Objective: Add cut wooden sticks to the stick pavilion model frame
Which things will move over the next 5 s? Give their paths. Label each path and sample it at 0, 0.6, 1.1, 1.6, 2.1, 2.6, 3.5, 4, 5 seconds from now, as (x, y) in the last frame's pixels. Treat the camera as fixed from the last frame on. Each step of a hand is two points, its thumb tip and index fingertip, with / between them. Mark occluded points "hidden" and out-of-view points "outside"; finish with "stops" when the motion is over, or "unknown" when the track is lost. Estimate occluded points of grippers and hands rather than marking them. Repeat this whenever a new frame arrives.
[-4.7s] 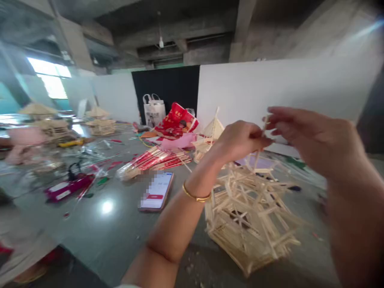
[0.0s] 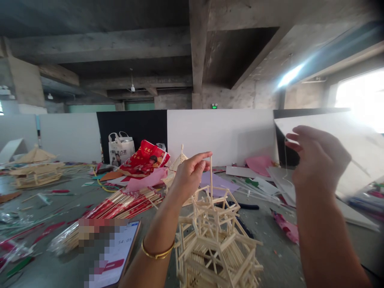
left hand: (206, 162)/(212, 153) (207, 161)/(212, 154) (208, 162)/(214, 154) (209, 161)/(213, 154) (209, 162)/(213, 155) (209, 162)/(211, 148) (216, 167)/(217, 153) (216, 167)/(216, 154) (213, 164)/(216, 152)
right hand: (300, 139)/(301, 130) (297, 140)/(294, 132) (296, 140)/(292, 131) (295, 140)/(290, 132) (294, 140)/(289, 131) (292, 140)/(288, 131) (290, 140)/(287, 132) (290, 140)/(286, 132) (250, 146)/(245, 141)

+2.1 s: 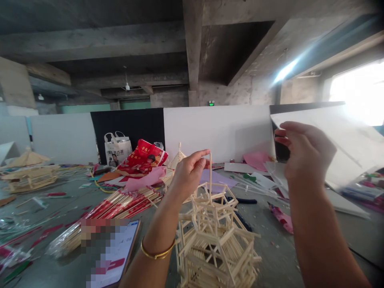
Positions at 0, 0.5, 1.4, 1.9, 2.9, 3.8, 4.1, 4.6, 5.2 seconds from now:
left hand: (207, 159)/(210, 151) (206, 159)/(208, 145) (213, 163)/(214, 150) (213, 163)/(213, 150) (210, 161)/(213, 148) (215, 170)/(216, 165) (212, 169)/(215, 169) (211, 169)/(215, 170) (217, 168)/(216, 168)
right hand: (289, 134)/(285, 125) (288, 134)/(283, 125) (286, 134)/(283, 126) (286, 134)/(281, 126) (247, 142)/(242, 136) (220, 160)/(212, 152) stops

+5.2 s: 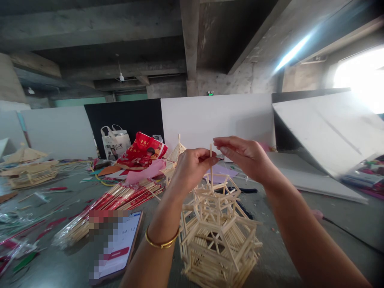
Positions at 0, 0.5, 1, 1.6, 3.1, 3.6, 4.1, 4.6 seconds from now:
left hand: (219, 158)/(218, 159) (214, 158)/(217, 163) (214, 157)/(220, 159) (220, 158)/(218, 154) (195, 151)/(194, 131) unknown
right hand: (222, 150)/(214, 142) (223, 149)/(215, 142) (224, 149)/(216, 142) (225, 148)/(217, 141) (275, 110)/(270, 118) outside (356, 223)/(355, 246) (314, 87)/(301, 94)

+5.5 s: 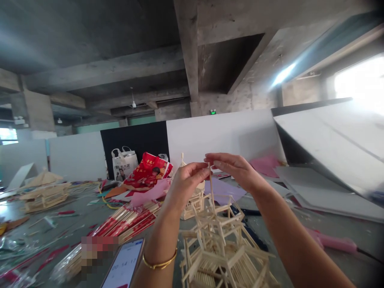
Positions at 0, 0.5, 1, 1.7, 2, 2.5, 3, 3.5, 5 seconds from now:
left hand: (211, 168)/(212, 167) (218, 177)/(216, 175) stops

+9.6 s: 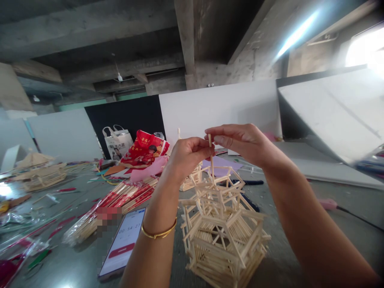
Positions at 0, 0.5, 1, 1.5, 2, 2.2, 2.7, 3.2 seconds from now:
left hand: (216, 150)/(216, 149) (217, 150)/(216, 148) (216, 150)/(215, 148) (217, 150)/(215, 149) (216, 147)/(215, 149) (216, 147)/(215, 149) (212, 135)/(212, 140) (165, 96)/(175, 106)
right hand: (216, 139)/(206, 134) (216, 139)/(206, 134) (216, 139)/(206, 133) (217, 139)/(206, 133) (217, 139)/(207, 132) (217, 138)/(207, 131) (225, 129)/(216, 120) (269, 94)/(268, 86)

